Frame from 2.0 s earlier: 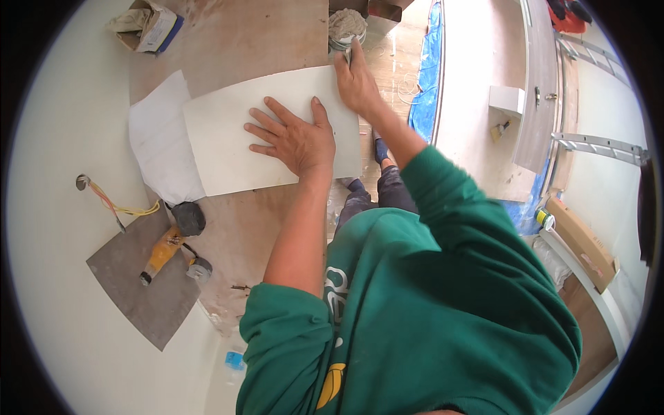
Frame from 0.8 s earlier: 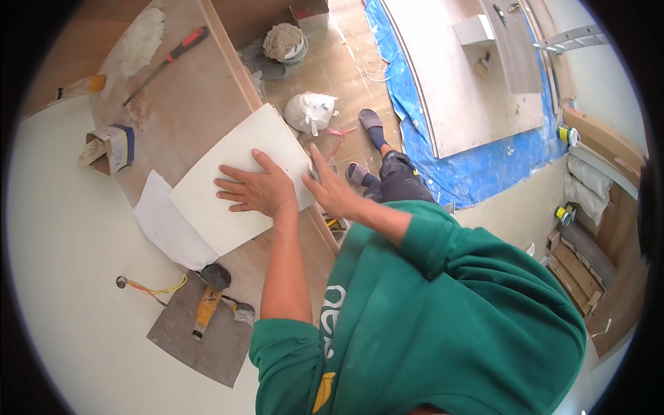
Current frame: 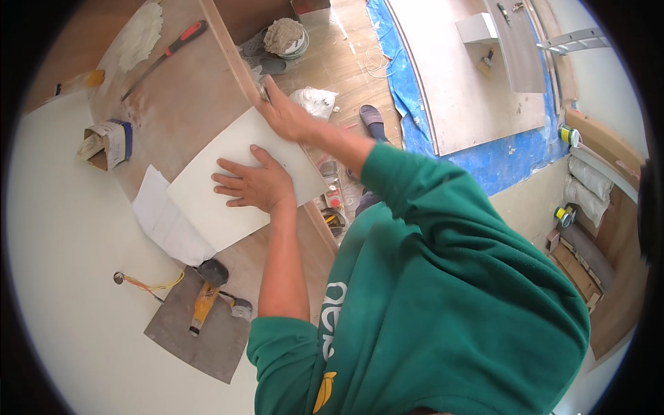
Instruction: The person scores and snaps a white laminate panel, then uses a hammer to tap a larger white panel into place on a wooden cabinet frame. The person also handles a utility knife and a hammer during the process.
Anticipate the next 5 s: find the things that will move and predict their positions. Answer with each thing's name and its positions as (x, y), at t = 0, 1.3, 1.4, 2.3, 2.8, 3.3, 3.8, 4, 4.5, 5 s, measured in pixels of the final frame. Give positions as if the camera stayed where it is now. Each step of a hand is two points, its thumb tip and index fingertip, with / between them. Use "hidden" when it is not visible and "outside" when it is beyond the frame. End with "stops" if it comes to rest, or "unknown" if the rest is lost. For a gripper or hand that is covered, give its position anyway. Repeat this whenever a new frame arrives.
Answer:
white laminate panel: (245, 178) hidden hidden (242, 176) (243, 183) (239, 186) (241, 187) (245, 183) (234, 185) (222, 137)
dark sanding block: (264, 91) (293, 152) (257, 88) (300, 157) (247, 94) (178, 16) (167, 109) (167, 109) (167, 109) hidden
right hand: (263, 108)/(276, 83) (287, 157)/(295, 123) (259, 112)/(271, 84) (292, 160)/(301, 128) (316, 166)/(317, 136) (152, 66)/(155, 36) (329, 130)/(325, 121) (322, 195)/(318, 179) (383, 137)/(381, 125) (432, 255)/(431, 256)

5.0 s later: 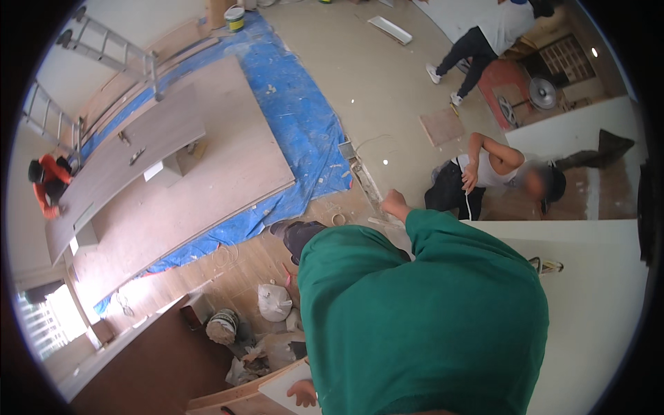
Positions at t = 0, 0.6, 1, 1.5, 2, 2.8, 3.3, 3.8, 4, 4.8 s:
left hand: (282, 386)/(288, 395) (256, 373)/(257, 378) (255, 259)/(253, 263) (265, 161)/(261, 164) (334, 71)/(331, 72) (445, 46)/(442, 47) (489, 26)/(492, 24) (493, 38)/(497, 34) (491, 53)/(494, 49) (480, 49)/(481, 47)
right hand: (383, 204)/(386, 203) (373, 196)/(374, 198) (382, 174)/(383, 177) (389, 157)/(389, 162) (409, 120)/(409, 126) (456, 111)/(456, 114) (464, 100)/(462, 103) (450, 111)/(448, 114) stops

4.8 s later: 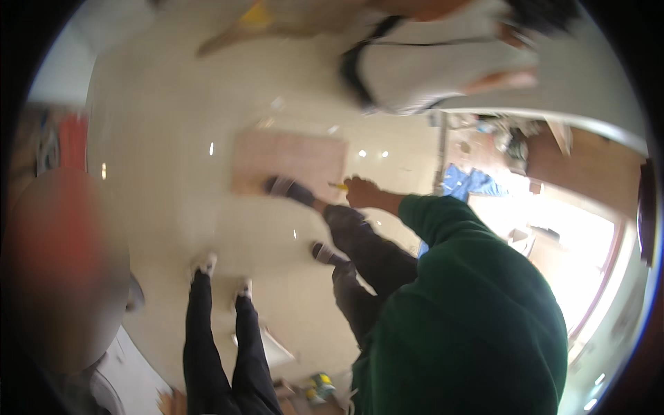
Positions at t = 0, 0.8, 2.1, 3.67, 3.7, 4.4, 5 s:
yellow utility knife: (340, 187) (469, 273) (521, 214) (556, 140) stops
left hand: (204, 382)/(188, 387) (405, 251)/(394, 239) (552, 150)/(549, 146) (560, 132)/(560, 124) stops
right hand: (348, 200)/(346, 191) (461, 270)/(455, 274) (517, 212)/(512, 210) (555, 138)/(556, 138) stops

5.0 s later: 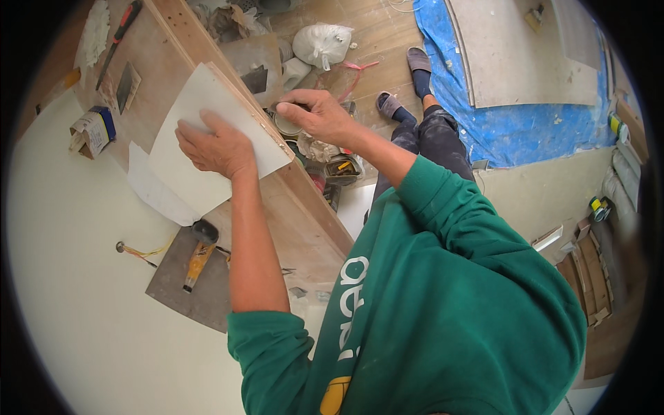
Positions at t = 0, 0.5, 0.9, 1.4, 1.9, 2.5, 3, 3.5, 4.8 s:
yellow utility knife: (293, 107) (278, 107) (302, 142) (287, 115) (291, 127) (300, 136) (298, 132) (310, 149) (310, 139)
right hand: (282, 107)/(278, 107) (259, 114)/(261, 115) (285, 147)/(285, 147) (270, 121)/(271, 121) (273, 131)/(274, 130) (282, 139)/(282, 138) (280, 137)/(282, 137) (292, 152)/(292, 151) (288, 146)/(291, 133)

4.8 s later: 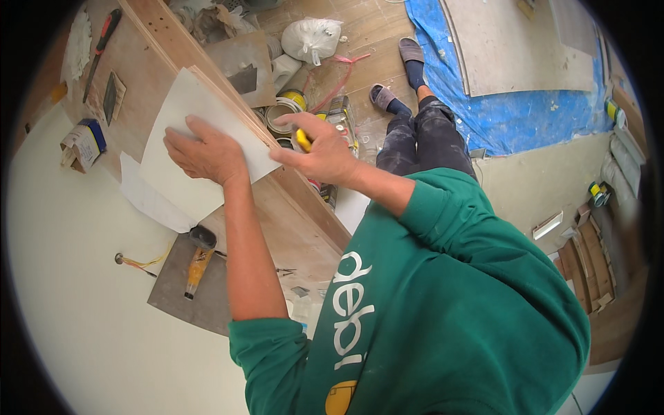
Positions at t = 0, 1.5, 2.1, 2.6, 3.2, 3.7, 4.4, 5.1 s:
white laminate panel: hidden (200, 146) (199, 146) (198, 145) (200, 146) (195, 159) (195, 156) (200, 149)
yellow utility knife: (302, 138) (244, 68) (241, 69) (240, 80) (236, 79) (202, 25) (101, 88) (101, 88)
metal file with red and black handle: (98, 54) (98, 54) (98, 54) (98, 54) (98, 54) (98, 54) (165, 92) (288, 168)
right hand: (279, 147)/(282, 133) (216, 69)/(223, 73) (212, 73)/(216, 74) (217, 85)/(221, 86) (211, 81)/(220, 72) (163, 42)/(182, 34) (100, 46)/(98, 41) (285, 185)/(289, 146)

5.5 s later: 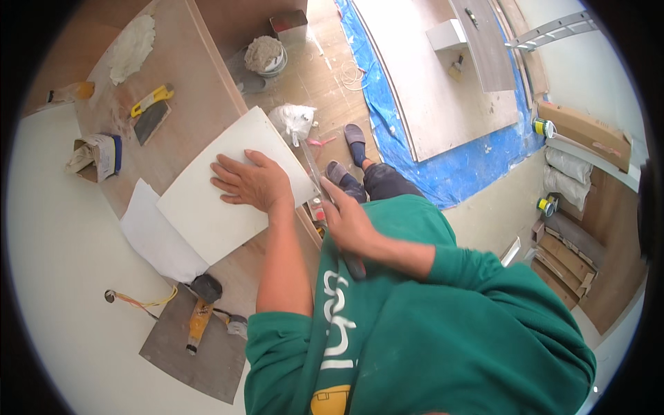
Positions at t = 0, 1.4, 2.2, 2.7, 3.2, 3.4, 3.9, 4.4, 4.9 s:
metal file with red and black handle: (328, 199) (323, 201) (321, 212) (325, 207) (316, 208) (323, 205) (306, 187) (288, 158) (248, 61)
right hand: (324, 201)/(322, 179) (320, 203)/(315, 177) (321, 215)/(316, 185) (323, 212)/(320, 184) (315, 213)/(310, 185) (317, 200)/(314, 172) (299, 186)/(298, 159) (283, 158)/(282, 133) (248, 72)/(243, 53)

